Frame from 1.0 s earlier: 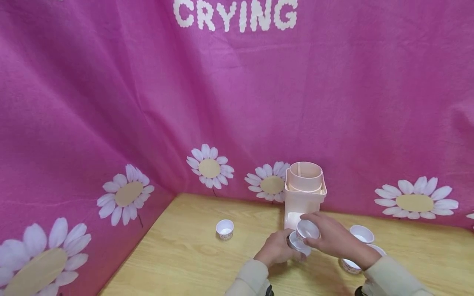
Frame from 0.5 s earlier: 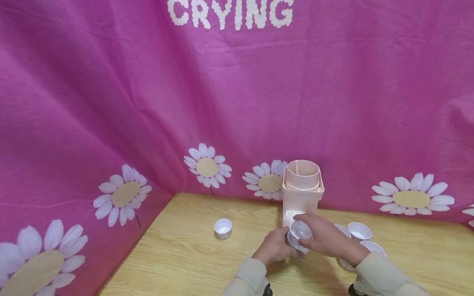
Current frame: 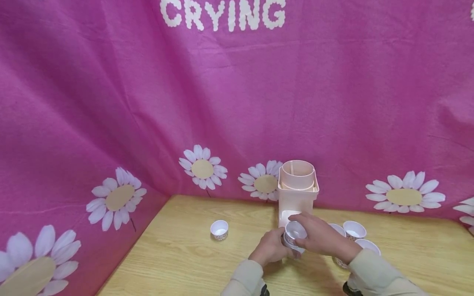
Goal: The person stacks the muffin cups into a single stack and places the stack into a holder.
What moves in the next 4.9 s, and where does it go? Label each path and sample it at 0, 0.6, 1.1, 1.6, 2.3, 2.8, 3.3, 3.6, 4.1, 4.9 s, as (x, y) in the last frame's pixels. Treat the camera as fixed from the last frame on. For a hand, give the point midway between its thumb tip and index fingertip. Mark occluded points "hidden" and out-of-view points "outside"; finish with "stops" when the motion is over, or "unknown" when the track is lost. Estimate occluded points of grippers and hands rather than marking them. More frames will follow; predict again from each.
white patterned muffin cup: (367, 248) (367, 248) (367, 248) (367, 248) (367, 248) (367, 248) (367, 251) (370, 252) (362, 235) (345, 237)
right hand: (291, 226) (291, 226) (292, 227) (318, 225) (355, 228) (365, 242) (362, 247) (367, 244) (357, 227) (340, 231)

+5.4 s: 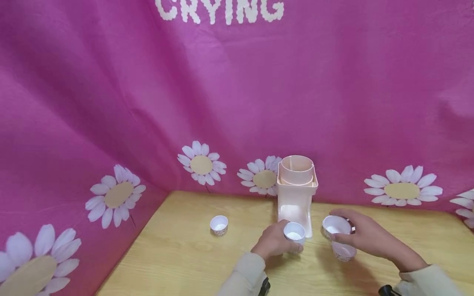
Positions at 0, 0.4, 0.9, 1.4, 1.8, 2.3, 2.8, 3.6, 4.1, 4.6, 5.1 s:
white patterned muffin cup: (337, 228) (330, 225) (307, 224) (296, 229) (300, 227) (298, 233) (296, 235) (298, 234) hidden hidden hidden
right hand: (327, 222) (325, 216) (301, 219) (293, 224) (296, 222) (296, 228) (295, 232) (295, 230) (282, 275) unknown

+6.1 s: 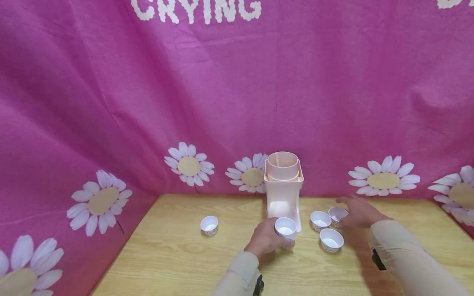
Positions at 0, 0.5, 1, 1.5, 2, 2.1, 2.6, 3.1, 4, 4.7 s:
white patterned muffin cup: (338, 217) (338, 217) (337, 216) (338, 216) (340, 217) (341, 215) (342, 204) (329, 203) (294, 217) (286, 220)
right hand: (337, 209) (335, 210) (333, 212) (334, 212) (337, 211) (336, 209) (335, 203) (323, 199) (289, 211) (282, 214)

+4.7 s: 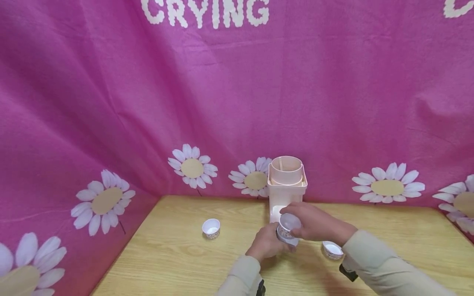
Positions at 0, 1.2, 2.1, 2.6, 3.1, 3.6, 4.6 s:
right hand: (286, 218) (296, 220) (292, 226) (295, 220) (317, 215) (322, 222) (321, 224)

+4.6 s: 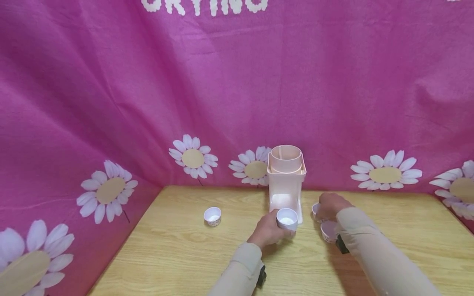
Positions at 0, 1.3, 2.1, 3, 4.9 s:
white patterned muffin cup: (318, 212) (304, 202) (290, 207) (288, 211) hidden
right hand: (320, 212) (302, 200) (288, 202) (286, 208) (326, 231)

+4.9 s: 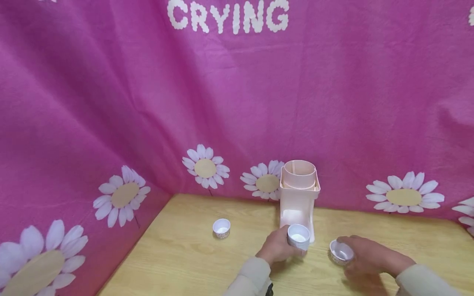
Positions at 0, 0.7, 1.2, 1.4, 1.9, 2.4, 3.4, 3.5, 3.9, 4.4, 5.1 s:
white patterned muffin cup: (341, 252) (339, 251) (340, 251) (340, 251) (341, 252) (342, 249) (339, 230) (335, 228) (325, 220) (313, 219) (302, 223)
right hand: (340, 251) (332, 242) (334, 242) (334, 242) (336, 245) (338, 240) (332, 225) (329, 223) (318, 215) (307, 214) (298, 218)

